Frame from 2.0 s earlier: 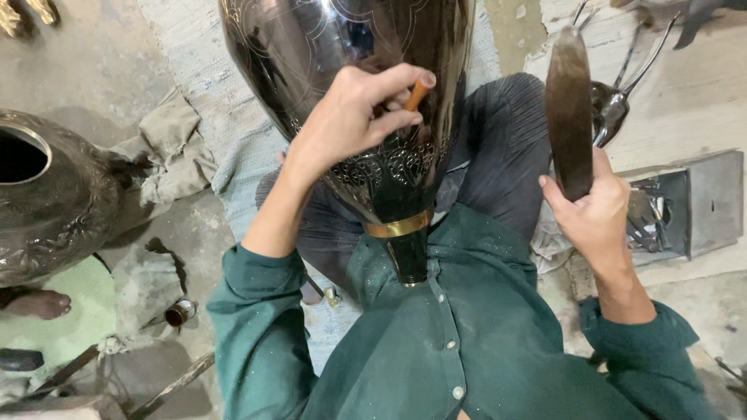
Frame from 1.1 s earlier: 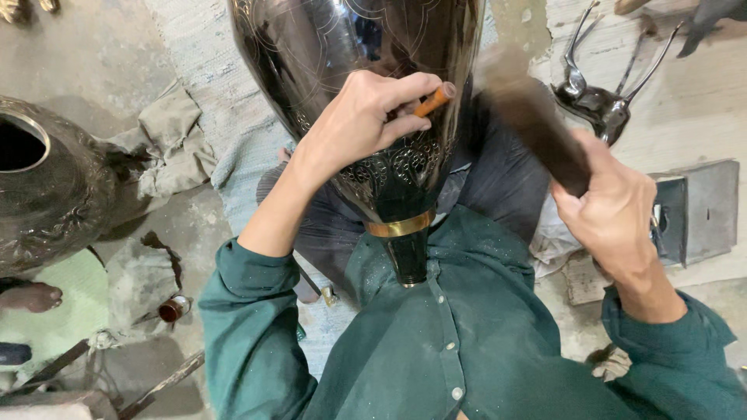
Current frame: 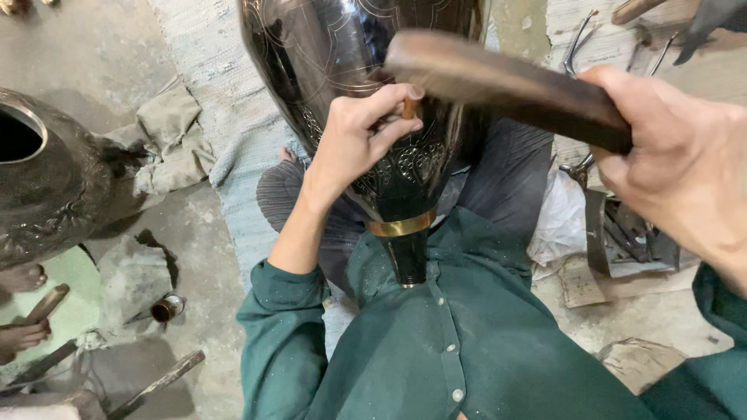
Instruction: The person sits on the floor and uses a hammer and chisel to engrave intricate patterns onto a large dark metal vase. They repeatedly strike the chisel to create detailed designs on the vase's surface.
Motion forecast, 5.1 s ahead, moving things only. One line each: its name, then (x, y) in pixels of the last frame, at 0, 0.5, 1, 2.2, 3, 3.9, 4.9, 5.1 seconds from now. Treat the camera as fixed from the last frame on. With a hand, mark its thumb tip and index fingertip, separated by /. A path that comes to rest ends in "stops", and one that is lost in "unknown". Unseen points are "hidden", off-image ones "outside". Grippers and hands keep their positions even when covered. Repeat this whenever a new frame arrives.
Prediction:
orange-handled chisel: (410, 107) (398, 119) (388, 130) (382, 156) (448, 119) (415, 118) (412, 127) (433, 114)
flat wooden mallet stick: (537, 99) (512, 119) (547, 103) (489, 162) (503, 161) (539, 107) (549, 151) (536, 132)
left hand: (419, 121)/(409, 101) (405, 127)/(393, 115) (408, 135)/(394, 124) (402, 151)/(392, 142) (441, 141)/(467, 104) (425, 132)/(417, 112) (423, 131)/(413, 114) (434, 131)/(434, 94)
right hand: (602, 146)/(583, 84) (592, 128)/(567, 82) (575, 132)/(565, 82) (563, 138)/(515, 109) (511, 198)/(526, 168) (593, 141)/(592, 98) (587, 175)/(579, 126) (563, 170)/(569, 128)

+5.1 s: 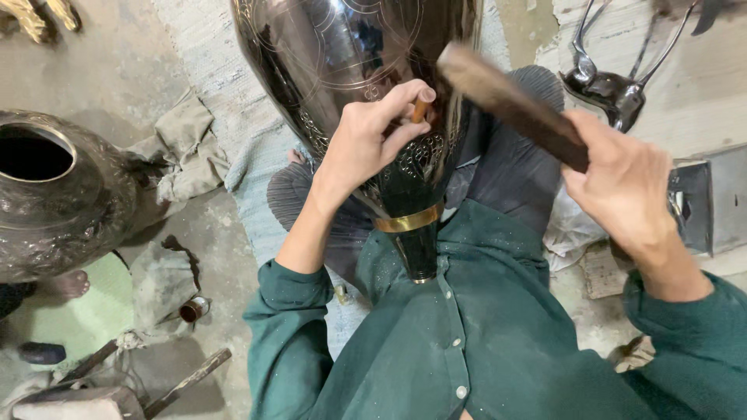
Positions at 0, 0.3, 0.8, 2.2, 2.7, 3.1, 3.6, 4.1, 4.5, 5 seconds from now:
orange-handled chisel: (419, 108) (420, 108) (442, 120) (399, 102) (400, 112) (377, 129) (354, 146) (366, 131) (376, 117) (402, 109)
flat wooden mallet stick: (531, 118) (551, 108) (589, 127) (516, 143) (543, 90) (474, 94) (440, 76) (403, 119) (462, 69) (512, 107)
left hand: (423, 125)/(418, 88) (426, 128)/(426, 92) (437, 139)/(464, 102) (408, 120)/(399, 86) (408, 126)/(403, 97) (388, 128)/(373, 133) (373, 134)/(352, 138) (364, 136)/(356, 123) (387, 123)/(375, 116) (409, 124)/(411, 91)
right hand: (562, 156)/(564, 111) (553, 150)/(569, 119) (557, 176)/(573, 147) (538, 179)/(544, 138) (580, 126)/(574, 77) (571, 90)/(523, 48) (517, 48)/(482, 33) (496, 63)/(438, 51) (570, 74)/(525, 42) (558, 129)/(564, 91)

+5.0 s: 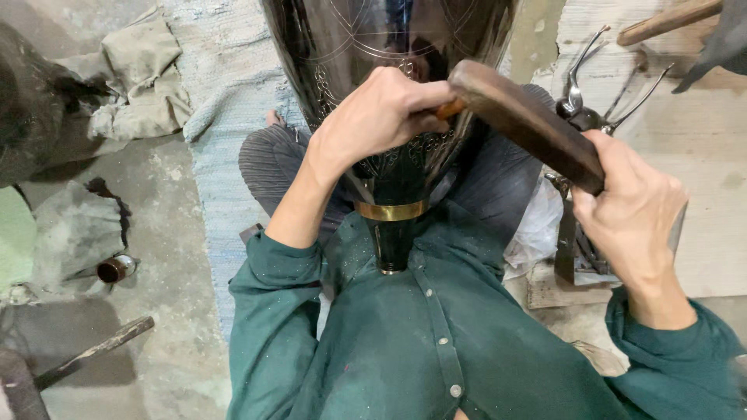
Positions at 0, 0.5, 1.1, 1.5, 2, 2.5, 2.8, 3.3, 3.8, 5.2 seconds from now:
orange-handled chisel: (445, 111) (441, 84) (445, 98) (445, 100) (422, 109) (435, 110) (442, 111) (445, 112) hidden (282, 63)
flat wooden mallet stick: (542, 135) (532, 130) (543, 111) (578, 101) (558, 110) (555, 111) (552, 115) (574, 119) (543, 139) (483, 212)
large dark metal vase with gold band: (388, 47) (388, 47) (388, 47) (388, 47) (388, 47) (388, 47) (388, 47) (388, 47) (388, 47) (398, 24)
left hand: (445, 127)/(462, 95) (444, 107)/(458, 58) (446, 114)/(465, 75) (444, 116)/(459, 84) (429, 123)/(432, 91) (432, 123)/(444, 93) (441, 128)/(458, 89) (442, 130)/(462, 89) (404, 114)/(403, 89) (275, 67)/(282, 46)
right hand: (578, 166)/(597, 134) (561, 167)/(568, 136) (592, 142)/(601, 109) (588, 148)/(597, 107) (579, 156)/(583, 117) (582, 142)/(594, 105) (581, 143)/(597, 107) (593, 146)/(607, 127) (580, 169)/(591, 135) (543, 10)/outside

